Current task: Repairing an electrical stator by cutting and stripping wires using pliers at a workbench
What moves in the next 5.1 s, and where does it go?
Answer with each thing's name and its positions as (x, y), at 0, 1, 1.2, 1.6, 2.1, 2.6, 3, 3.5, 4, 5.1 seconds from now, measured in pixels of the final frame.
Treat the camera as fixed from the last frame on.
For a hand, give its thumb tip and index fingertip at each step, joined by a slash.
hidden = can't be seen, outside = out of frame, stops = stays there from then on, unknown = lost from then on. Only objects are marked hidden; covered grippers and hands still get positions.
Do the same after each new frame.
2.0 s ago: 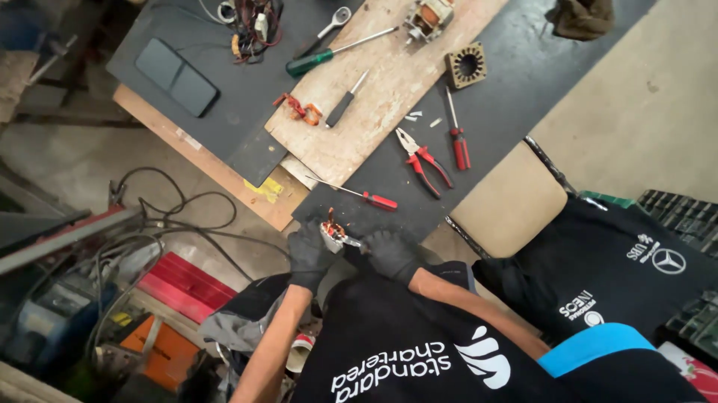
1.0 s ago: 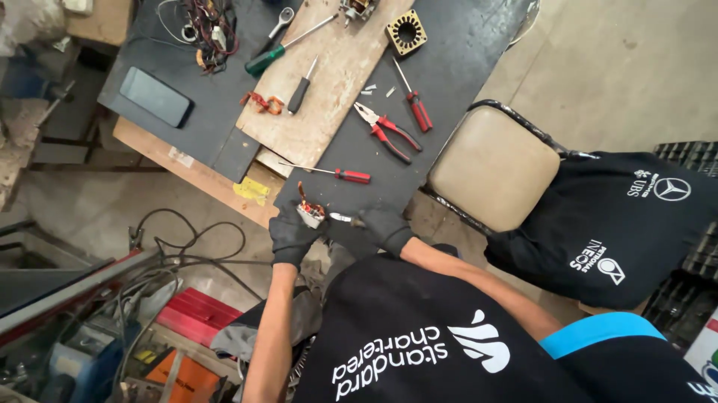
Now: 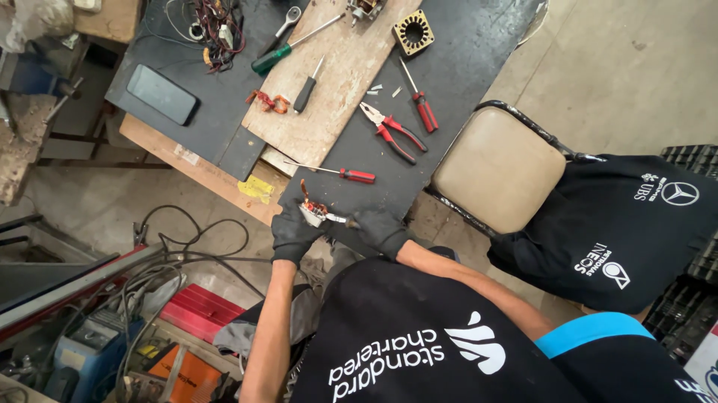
metal stator with copper windings: (313, 214) (313, 218) (311, 214) (293, 202) (294, 210) (312, 218) (312, 218) (312, 216) (294, 203) (299, 246)
black-handled cutting pliers: (352, 224) (353, 228) (355, 226) (353, 229) (354, 226) (354, 227) (353, 227) (350, 228) (348, 227) (356, 238)
left hand: (331, 223)/(300, 202) (330, 227)/(298, 206) (327, 217)/(293, 201) (286, 181)/(287, 189) (301, 191)/(283, 193) (325, 224)/(298, 206) (326, 222)/(294, 202) (327, 222)/(298, 201) (292, 193)/(289, 203) (315, 255)/(294, 235)
right hand: (353, 229)/(352, 217) (358, 236)/(355, 221) (360, 235)/(358, 222) (360, 240)/(358, 228) (358, 234)/(357, 219) (354, 232)/(349, 214) (352, 236)/(350, 216) (353, 233)/(357, 225) (355, 241)/(357, 227) (354, 277)/(345, 239)

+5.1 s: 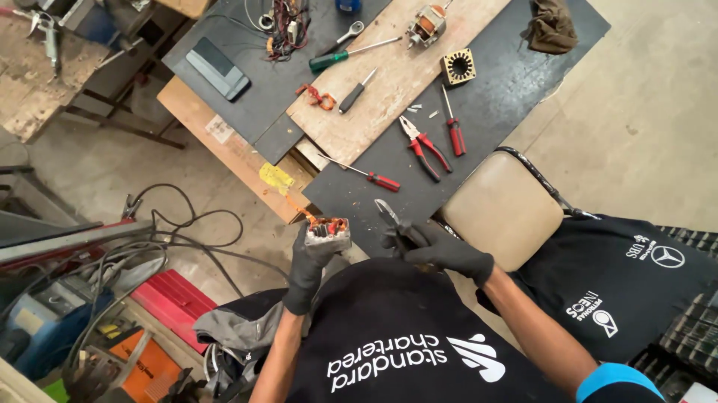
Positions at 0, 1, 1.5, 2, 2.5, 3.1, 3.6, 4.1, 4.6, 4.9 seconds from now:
metal stator with copper windings: (328, 233) (321, 220) (321, 209) (320, 214) (330, 209) (333, 220) (341, 226) (346, 222) stops
black-handled cutting pliers: (398, 227) (384, 254) (386, 236) (405, 240) (381, 250) (382, 244) (385, 248) (394, 240) (399, 232) (394, 241)
left hand: (343, 244)/(324, 222) (327, 228)/(326, 214) (343, 215)/(304, 197) (317, 213)/(313, 209) (326, 218)/(308, 212) (334, 215)/(306, 213) (347, 213)/(310, 212) (360, 216)/(328, 207) (360, 215)/(337, 214) (353, 213)/(334, 216)
right hand: (392, 262)/(385, 228) (395, 277)/(386, 248) (405, 256)/(391, 226) (417, 262)/(419, 249) (385, 273)/(381, 236) (405, 259)/(389, 247) (409, 246)/(402, 242) (405, 265)/(407, 258) (412, 246)/(402, 242) (396, 254)/(385, 240)

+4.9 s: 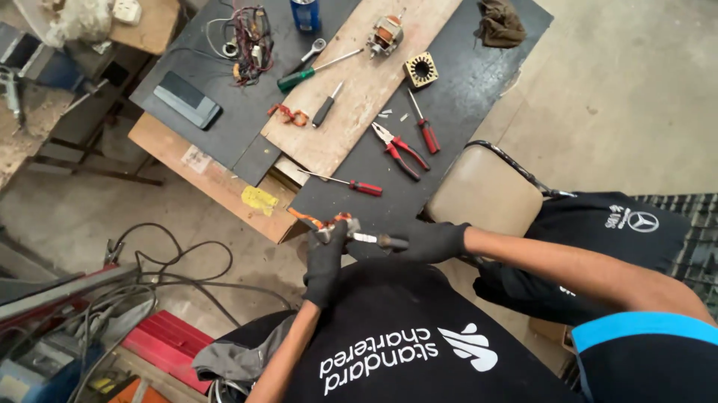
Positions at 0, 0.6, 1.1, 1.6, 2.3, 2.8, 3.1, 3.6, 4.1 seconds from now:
metal stator with copper windings: (340, 227) (345, 240) (353, 238) (350, 235) (309, 233) (306, 246) (307, 246) (315, 265) (327, 272)
black-handled cutting pliers: (385, 241) (387, 253) (394, 248) (394, 249) (361, 210) (359, 209) (359, 213) (382, 245) (375, 238)
left hand: (341, 219)/(323, 226) (349, 225)/(334, 232) (357, 232)/(333, 233) (365, 224)/(338, 227) (300, 236)/(293, 220) (269, 247)/(302, 229) (312, 243)/(304, 229) (345, 280)/(292, 242) (359, 282)/(299, 244)
right hand: (388, 253)/(375, 242) (391, 275)/(399, 274) (404, 260)/(390, 254) (393, 261)/(391, 247) (368, 226)/(370, 195) (363, 218)/(373, 201) (365, 225)/(374, 219) (413, 242)/(406, 239) (452, 204)/(391, 217)

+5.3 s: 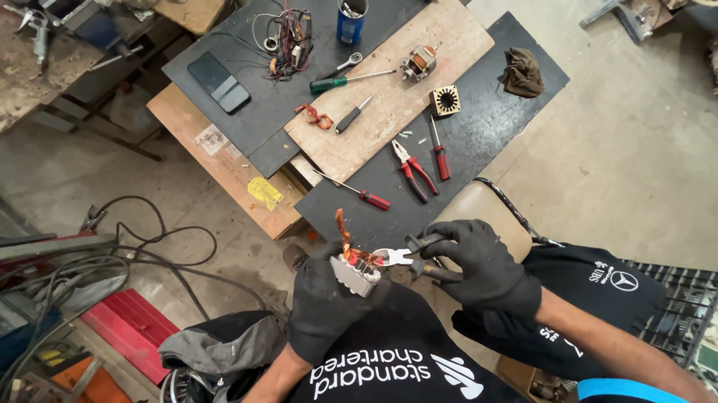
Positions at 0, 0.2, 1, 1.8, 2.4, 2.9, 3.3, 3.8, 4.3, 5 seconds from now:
metal stator with copper windings: (357, 271) (361, 278) (361, 279) (297, 244) (311, 241) (346, 252) (358, 249) (316, 230) (320, 228) (392, 252)
black-handled cutting pliers: (420, 257) (423, 265) (420, 269) (372, 222) stops
red-handled combination pliers: (411, 167) (411, 167) (411, 167) (411, 167) (409, 166) (413, 191) (417, 252) (377, 249) (372, 250) (437, 286)
left hand: (384, 282)/(339, 239) (386, 287)/(349, 245) (385, 307)/(361, 252) (281, 221)/(308, 242) (286, 223)/(313, 224) (324, 241)/(332, 240) (350, 219)/(342, 232) (334, 220)/(300, 224) (336, 234)/(308, 215) (412, 221)/(418, 224)
right hand: (422, 270)/(421, 256) (437, 277)/(420, 264) (451, 275)/(431, 265) (375, 237)/(377, 218) (399, 202)/(414, 173) (428, 211)/(427, 220) (431, 264)/(413, 257) (392, 261)/(382, 244) (395, 277)/(369, 258) (463, 330)/(433, 308)

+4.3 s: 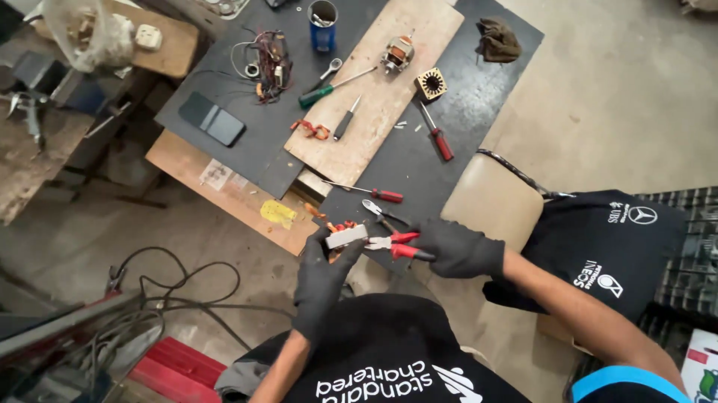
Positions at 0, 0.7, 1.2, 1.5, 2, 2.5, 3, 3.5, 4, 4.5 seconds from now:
metal stator with copper windings: (346, 236) (424, 242) (439, 241) (445, 246) (404, 231) (368, 219) (391, 243) (469, 256) (413, 245) (372, 250)
red-handled combination pliers: (399, 245) (485, 262) (484, 263) (480, 263) (448, 250) (409, 241) (437, 265) (498, 257) (512, 257) (486, 265)
left hand: (363, 238)/(330, 227) (436, 209)/(441, 211) (436, 209)/(438, 211) (440, 215)/(446, 218) (396, 201)/(398, 199) (363, 198)/(362, 185) (367, 240)/(379, 199) (449, 261)/(441, 201) (379, 233)/(401, 210) (343, 241)/(366, 212)
right hand: (428, 266)/(399, 253) (505, 300)/(472, 286) (489, 285)/(488, 285) (481, 283)/(479, 283) (442, 263)/(439, 261) (410, 251)/(409, 250) (433, 289)/(418, 263) (475, 285)/(460, 253) (495, 290)/(472, 260) (468, 302)/(447, 273)

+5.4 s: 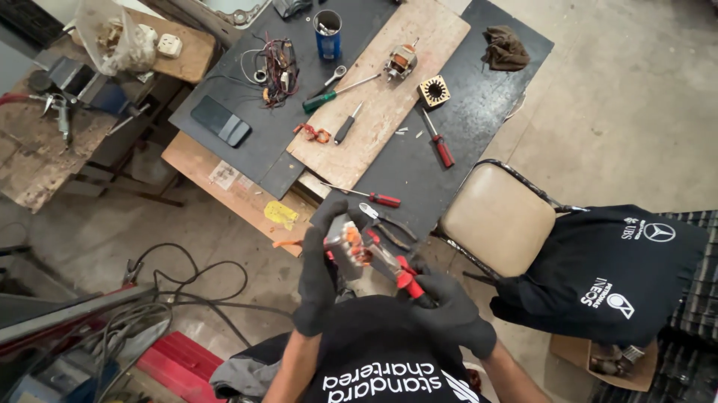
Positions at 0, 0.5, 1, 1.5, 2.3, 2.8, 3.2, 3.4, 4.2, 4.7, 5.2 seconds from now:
metal stator with copper windings: (347, 246) (403, 247) (421, 244) (415, 246) (424, 262) (402, 265) (380, 242) (375, 246) (380, 257) (370, 269) (353, 267)
red-handled combination pliers: (404, 275) (442, 296) (474, 282) (490, 298) (508, 282) (522, 291) (520, 291) (506, 289) (490, 286) (485, 280) (485, 274)
left hand: (312, 228)/(341, 209) (384, 227)/(401, 204) (446, 253)/(413, 218) (449, 264)/(386, 218) (418, 275)/(416, 262) (417, 273)/(397, 243) (351, 245)/(401, 242) (348, 250)/(373, 237) (347, 257)/(384, 245) (354, 273)/(403, 275) (333, 254)/(358, 245)
right hand: (410, 307)/(405, 294) (462, 330)/(442, 317) (492, 321)/(458, 284) (505, 334)/(480, 290) (512, 325)/(485, 299) (518, 326)/(492, 294) (520, 327)/(492, 300) (509, 322)/(487, 282) (489, 310)/(484, 288) (491, 302)/(485, 287) (491, 298)/(482, 281)

